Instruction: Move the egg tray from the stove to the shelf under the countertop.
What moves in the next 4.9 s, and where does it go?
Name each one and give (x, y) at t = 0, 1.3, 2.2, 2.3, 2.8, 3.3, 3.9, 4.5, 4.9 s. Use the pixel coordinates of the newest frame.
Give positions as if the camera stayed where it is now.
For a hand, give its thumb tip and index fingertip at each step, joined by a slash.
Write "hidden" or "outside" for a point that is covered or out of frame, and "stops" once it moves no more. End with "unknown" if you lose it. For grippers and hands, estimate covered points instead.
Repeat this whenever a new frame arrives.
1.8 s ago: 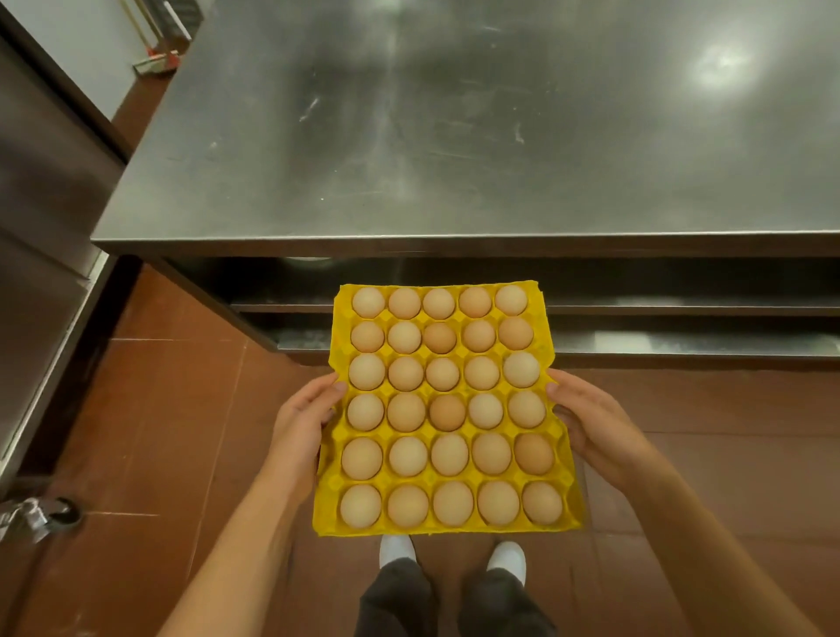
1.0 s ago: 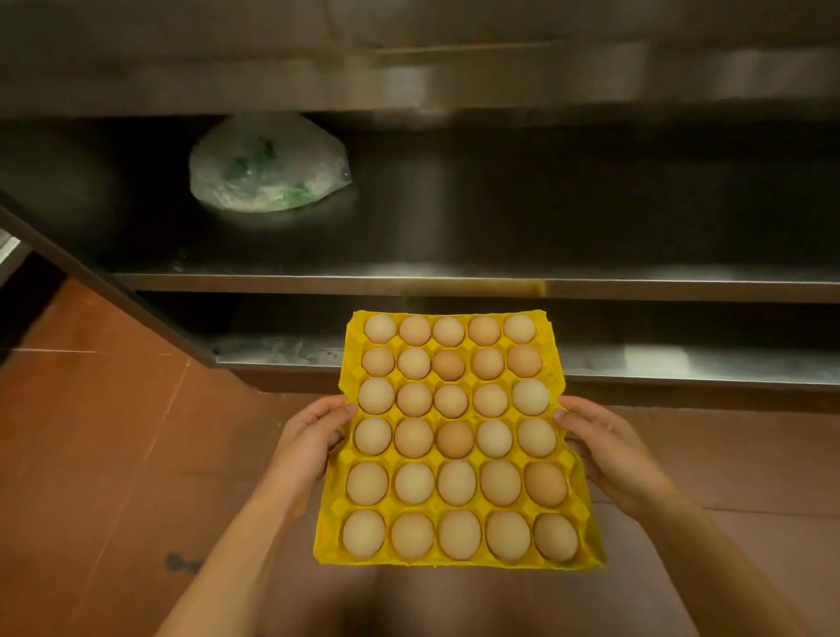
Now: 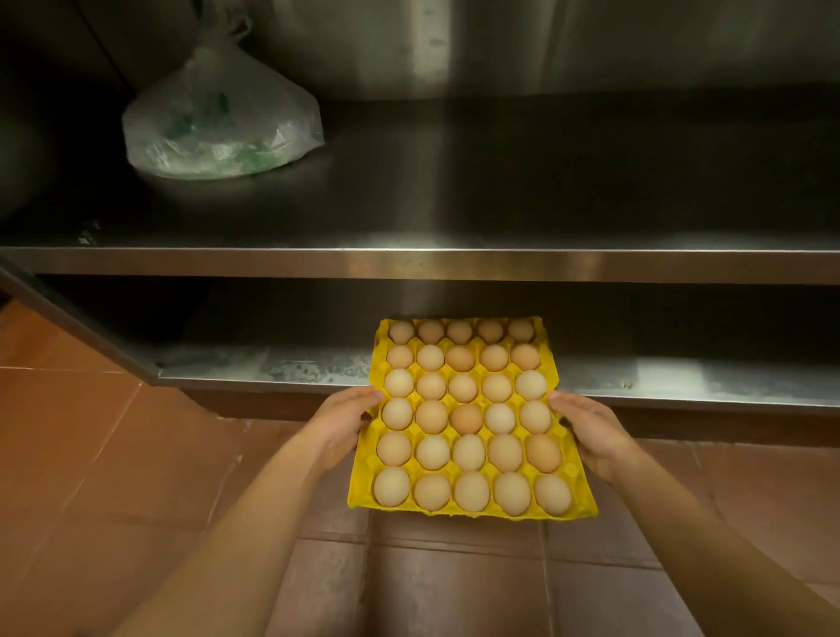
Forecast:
yellow tray full of eggs: (465, 403) (462, 405) (469, 411) (468, 407) (474, 374) (474, 368) (475, 337) (468, 315) (492, 312)
left hand: (384, 394)/(386, 391) (372, 411)/(406, 454) (360, 461)/(380, 475) (352, 456)/(370, 473) (334, 414)/(372, 436) (340, 411)/(378, 431) (347, 390)/(386, 399) (340, 363)/(382, 371) (349, 371)/(392, 377)
right hand: (545, 400)/(539, 396) (545, 380)/(512, 413) (591, 458)/(570, 482) (584, 456)/(563, 479) (601, 422)/(569, 436) (614, 435)/(561, 447) (605, 401)/(556, 405) (591, 375)/(548, 385) (594, 373)/(549, 381)

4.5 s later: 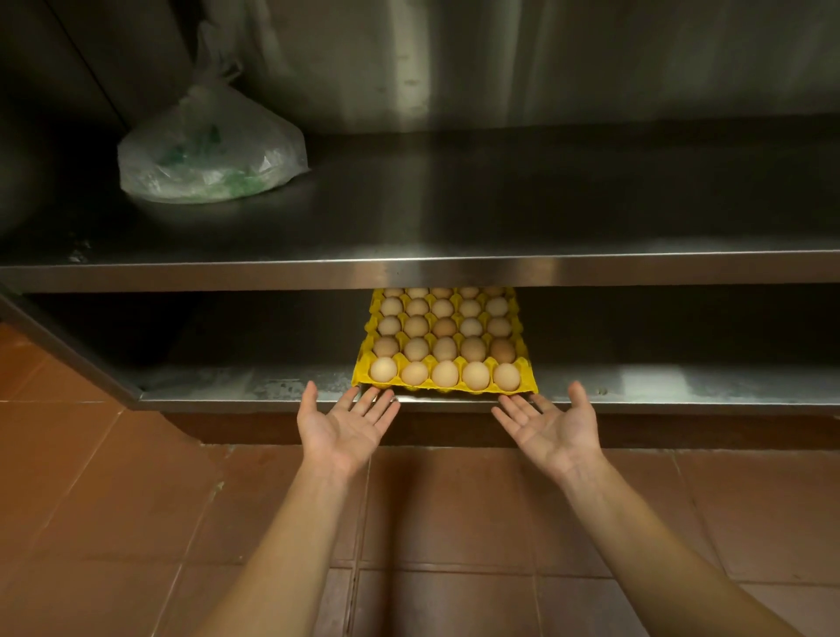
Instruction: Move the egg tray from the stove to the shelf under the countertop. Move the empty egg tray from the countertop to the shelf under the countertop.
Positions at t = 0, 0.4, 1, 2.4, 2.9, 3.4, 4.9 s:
yellow tray full of eggs: (444, 319) (465, 315) (465, 315) (465, 315) (465, 315) hidden hidden
left hand: (324, 375)/(366, 384) (332, 382)/(375, 390) (362, 245)/(421, 253) unknown
right hand: (565, 378)/(527, 392) (567, 376)/(527, 388) (637, 247)/(576, 243) unknown

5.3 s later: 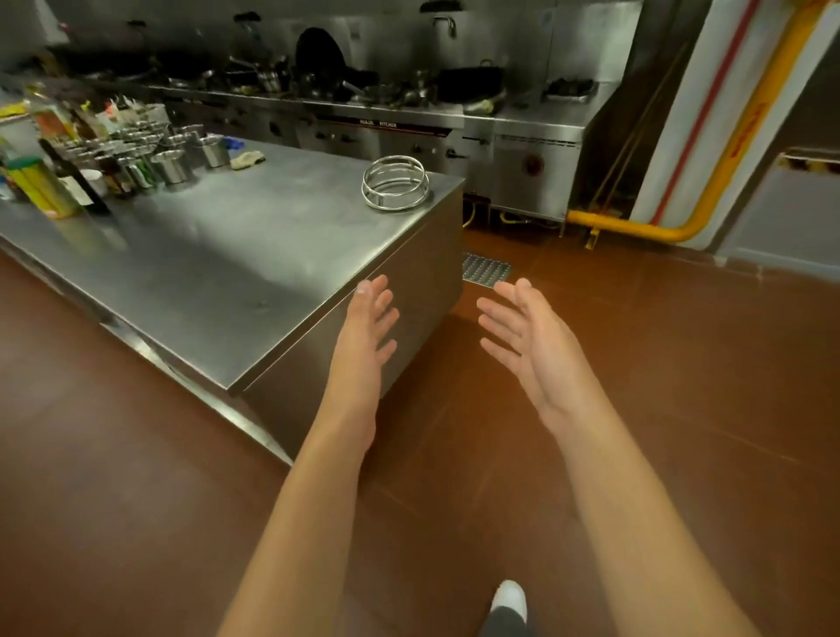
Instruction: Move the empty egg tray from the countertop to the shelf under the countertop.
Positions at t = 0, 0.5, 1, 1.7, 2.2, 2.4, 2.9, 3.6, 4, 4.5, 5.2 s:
left hand: (361, 281)/(384, 272) (416, 140)/(431, 146) (456, 75)/(470, 85) (507, 43)/(513, 50) (506, 48)/(512, 54) (520, 26)/(525, 35) (481, 37)/(482, 45) (401, 49)/(400, 55) (367, 44)/(369, 49) (324, 54)/(324, 60) (265, 57)/(263, 69)
right hand: (516, 279)/(496, 276) (520, 160)/(504, 167) (528, 85)/(525, 97) (567, 40)/(556, 53) (560, 46)/(552, 56) (561, 32)/(556, 41) (517, 37)/(511, 47) (423, 52)/(416, 60) (387, 44)/(381, 53) (338, 56)/(333, 65) (281, 62)/(277, 71)

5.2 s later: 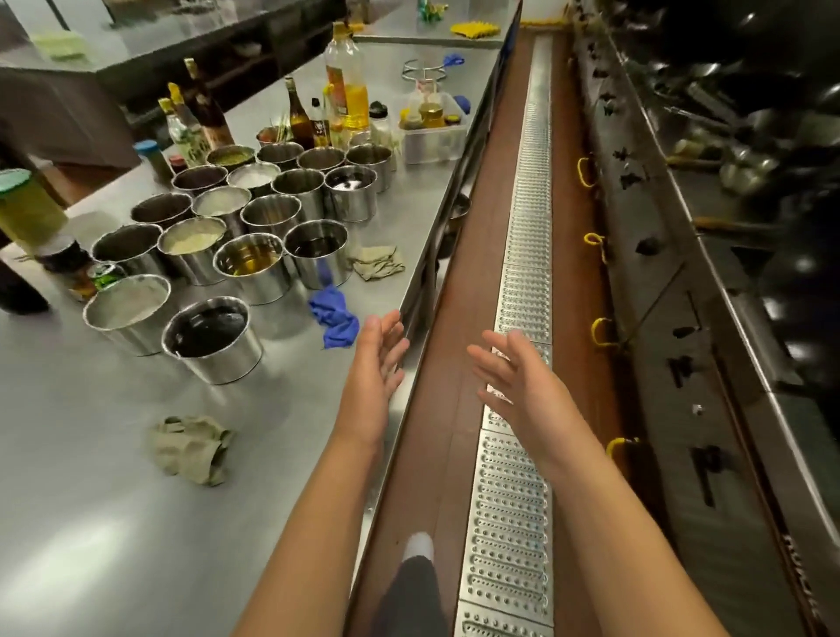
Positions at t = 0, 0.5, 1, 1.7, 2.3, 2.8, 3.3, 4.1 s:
left hand: (375, 308)/(401, 305) (467, 144)/(484, 154) (517, 57)/(518, 72) (520, 27)/(527, 40) (524, 10)/(525, 25) (520, 3)/(517, 17) outside/(519, 0) outside
right hand: (506, 332)/(479, 331) (552, 171)/(538, 185) (581, 78)/(561, 85) (570, 50)/(560, 61) (565, 28)/(555, 38) (555, 10)/(541, 27) (552, 3)/(544, 12) outside

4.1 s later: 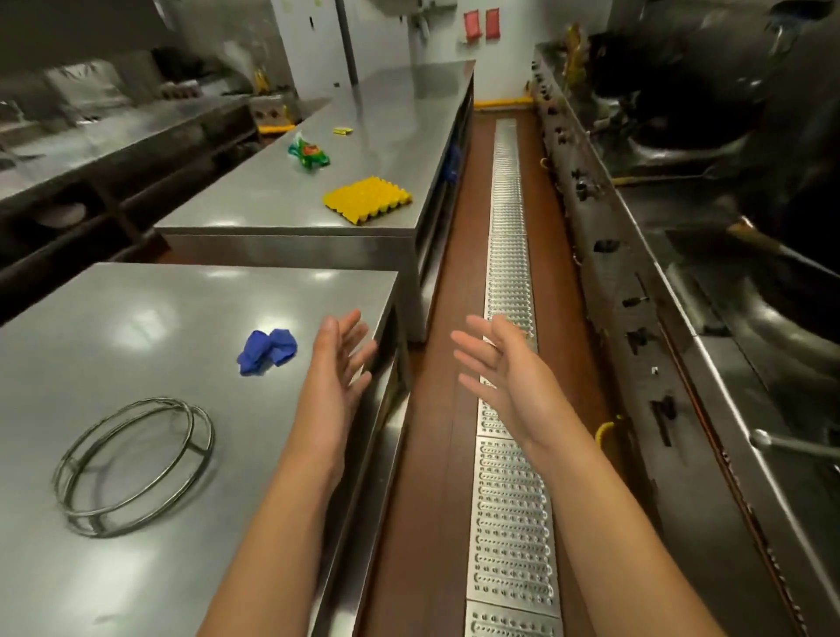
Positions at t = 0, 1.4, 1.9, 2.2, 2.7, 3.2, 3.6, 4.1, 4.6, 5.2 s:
empty yellow egg tray: (367, 198) (367, 198) (367, 198) (367, 198) (367, 198) (370, 199) (369, 208) (368, 215) (354, 213) (330, 211)
left hand: (328, 319)/(363, 308) (404, 141)/(417, 150) (385, 124)/(391, 134) (370, 125)/(377, 134) (351, 142)/(357, 153) (344, 173)/(348, 174) (345, 187)/(344, 202) (344, 201)/(349, 213) (339, 205)/(338, 212) (358, 187)/(353, 198)
right hand: (494, 317)/(465, 317) (472, 138)/(463, 148) (436, 112)/(427, 129) (419, 122)/(412, 129) (395, 129)/(391, 141) (386, 165)/(386, 166) (388, 172)/(388, 173) (386, 176)/(388, 182) (373, 174)/(372, 173) (342, 166)/(334, 174)

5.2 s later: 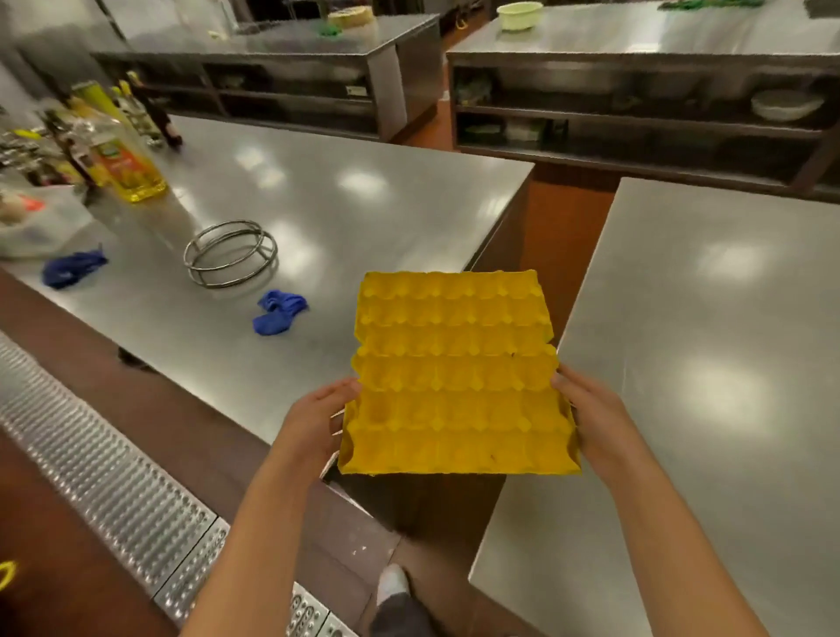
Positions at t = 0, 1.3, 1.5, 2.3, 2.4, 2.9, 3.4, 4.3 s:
empty yellow egg tray: (455, 364) outside outside outside outside outside outside outside
left hand: (360, 385)/(364, 382) outside outside outside outside outside outside outside
right hand: (550, 374)/(543, 362) outside outside outside outside outside outside outside

